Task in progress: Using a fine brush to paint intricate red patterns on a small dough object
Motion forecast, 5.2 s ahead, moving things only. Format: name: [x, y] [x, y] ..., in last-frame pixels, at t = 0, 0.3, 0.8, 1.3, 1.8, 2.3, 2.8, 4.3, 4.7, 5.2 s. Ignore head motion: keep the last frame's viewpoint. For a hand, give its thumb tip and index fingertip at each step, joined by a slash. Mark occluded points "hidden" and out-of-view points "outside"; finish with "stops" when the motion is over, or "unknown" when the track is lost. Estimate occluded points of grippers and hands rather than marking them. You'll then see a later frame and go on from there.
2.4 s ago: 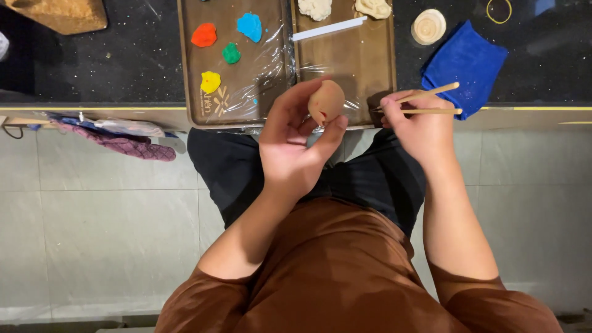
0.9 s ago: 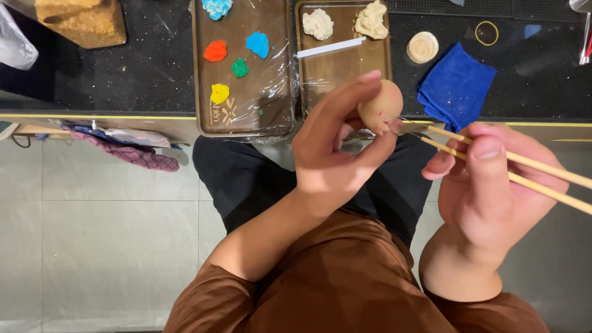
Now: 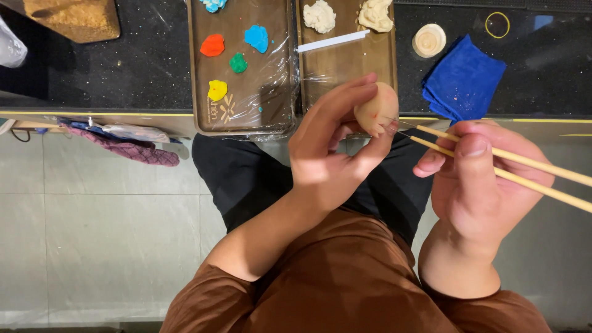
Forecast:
tan dough ball with red pattern: [376, 108] [377, 108] [378, 111] [375, 116] [373, 115] [378, 118] [384, 122] stops
pair of fine wooden-handled brushes: [504, 165] [503, 161] [515, 164] [511, 171] [504, 169] [506, 165] [511, 170] [509, 186] [513, 187] [518, 181]
left hand: [391, 124]/[374, 92] [391, 123]/[375, 94] [393, 131]/[373, 97] [389, 134]/[372, 102] [387, 133]/[369, 98] [393, 138]/[373, 102] [398, 145]/[380, 107] stops
right hand: [469, 139]/[461, 129] [468, 136]/[458, 128] [469, 131]/[448, 127] [462, 134]/[440, 143] [455, 130]/[431, 140] [463, 132]/[444, 134] [475, 130]/[440, 141] [470, 145]/[451, 152] [476, 149]/[462, 149] [485, 148]/[470, 146]

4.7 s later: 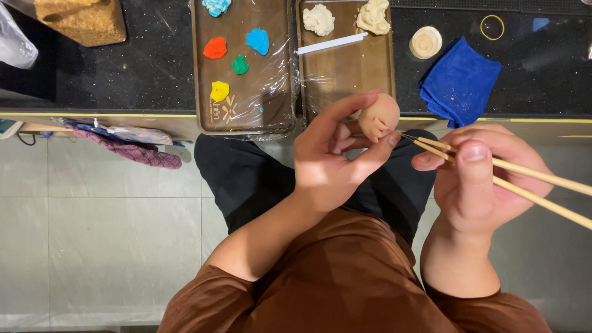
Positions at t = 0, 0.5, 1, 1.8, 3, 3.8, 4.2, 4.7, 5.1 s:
tan dough ball with red pattern: [379, 117] [380, 117] [355, 113] [362, 119] [361, 118] [391, 156] [386, 153] [390, 162] [349, 136]
pair of fine wooden-handled brushes: [504, 175] [509, 170] [523, 127] [515, 147] [517, 164] [410, 139] [408, 134] [414, 156] [418, 110]
left hand: [394, 138]/[373, 101] [395, 139]/[375, 101] [363, 132]/[350, 99] [373, 136]/[359, 100] [370, 138]/[358, 104] [392, 180]/[400, 141] [385, 176]/[396, 137] [387, 184]/[402, 148] [357, 158]/[356, 117]
right hand: [467, 139]/[456, 141] [477, 139]/[463, 138] [508, 102]/[501, 107] [512, 127]/[504, 129] [506, 139]/[499, 138] [372, 162]/[363, 156] [379, 157]/[375, 158] [365, 159]/[361, 159] [369, 112]/[363, 116]

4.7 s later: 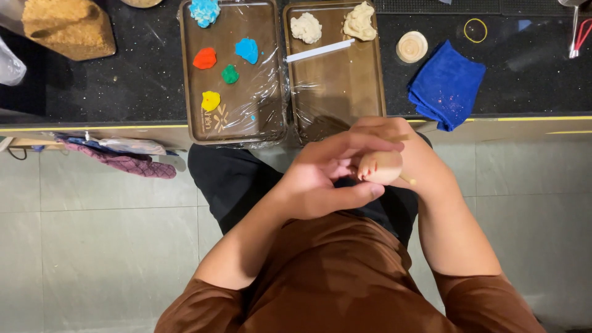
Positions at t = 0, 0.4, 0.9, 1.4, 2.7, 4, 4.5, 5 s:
tan dough ball with red pattern: [381, 166] [341, 143] [319, 120] [330, 122] [366, 141] [370, 145] stops
pair of fine wooden-handled brushes: [405, 159] [408, 114] [401, 99] [456, 116] [478, 195] [490, 206] stops
left hand: [380, 188]/[392, 153] [349, 163]/[346, 124] [328, 134]/[314, 105] [342, 142]/[325, 110] [381, 161]/[364, 119] [384, 166]/[366, 125] stops
right hand: [358, 164]/[354, 164] [360, 117]/[355, 121] [370, 106]/[366, 98] [395, 96]/[390, 98] [438, 171]/[432, 154] [442, 181]/[440, 166] [432, 180]/[434, 165] [446, 182]/[446, 168]

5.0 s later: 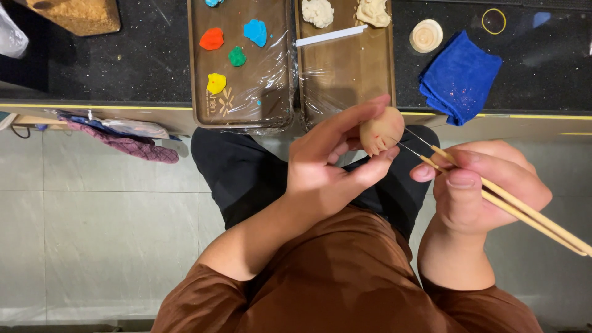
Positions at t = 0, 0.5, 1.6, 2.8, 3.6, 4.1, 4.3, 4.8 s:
tan dough ball with red pattern: [382, 130] [382, 131] [381, 131] [357, 110] [382, 129] stops
pair of fine wooden-handled brushes: [504, 200] [502, 199] [504, 206] [507, 158] [506, 166] [503, 167] [503, 167] [503, 172]
left hand: [394, 152]/[380, 110] [394, 154]/[381, 110] [396, 155]/[381, 113] [369, 126]/[355, 86] [364, 135]/[377, 106] [375, 141]/[380, 112] stops
right hand: [460, 172]/[460, 158] [449, 169]/[451, 153] [450, 179]/[451, 160] [456, 131]/[455, 127] [467, 148]/[460, 134] [469, 149]/[464, 139] [470, 148]/[461, 138] [456, 141]/[450, 141]

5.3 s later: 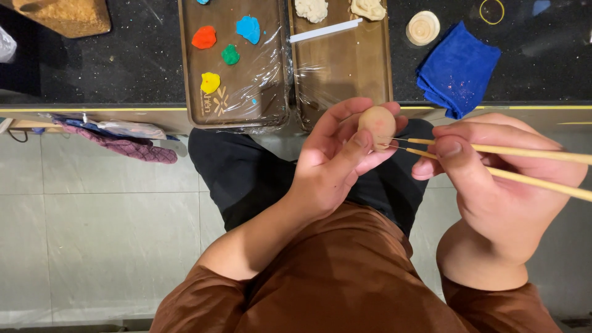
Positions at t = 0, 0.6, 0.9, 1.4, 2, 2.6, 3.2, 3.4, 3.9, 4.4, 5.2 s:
tan dough ball with red pattern: [376, 128] [380, 129] [382, 130] [384, 132] stops
pair of fine wooden-handled brushes: [498, 161] [497, 158] [497, 161] [497, 165] [498, 158] [498, 169] [497, 164] [496, 170] [498, 173] [503, 173] [502, 169]
left hand: [366, 137]/[371, 109] [368, 137]/[375, 108] [370, 137]/[379, 109] [372, 137]/[381, 110] [375, 138]/[386, 110] [374, 138]/[384, 109] [376, 139]/[388, 115] stops
right hand: [443, 125]/[444, 134] [443, 128]/[444, 136] [446, 134]/[444, 138] [452, 135]/[437, 146] [454, 132]/[437, 148] [441, 129]/[434, 146] [453, 126]/[432, 151] [445, 136]/[442, 153] [449, 134]/[438, 158] [470, 139]/[447, 158] [474, 138]/[436, 164]

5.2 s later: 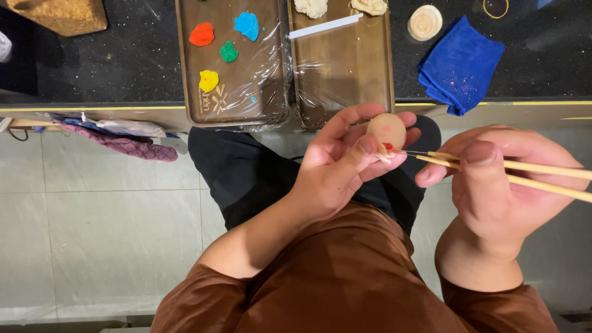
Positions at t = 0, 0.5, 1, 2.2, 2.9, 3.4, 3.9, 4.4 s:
tan dough ball with red pattern: [387, 135] [382, 131] [365, 107] [362, 110] [368, 116] [382, 125] [388, 139] [388, 140]
pair of fine wooden-handled brushes: [506, 172] [547, 150] [531, 109] [447, 142] [537, 111] [533, 163] [509, 166] [507, 165]
left hand: [373, 142]/[385, 115] [353, 123]/[388, 111] [341, 101]/[385, 113] [347, 115]/[353, 87] [347, 112]/[364, 90] [366, 134]/[369, 94] [372, 144]/[383, 113] [374, 147]/[384, 115]
right hand: [477, 141]/[438, 166] [538, 125]/[504, 128] [510, 76]/[503, 81] [447, 120]/[450, 114] [520, 85]/[519, 93] [514, 148]/[495, 135] [474, 146]/[463, 139] [469, 144]/[458, 140]

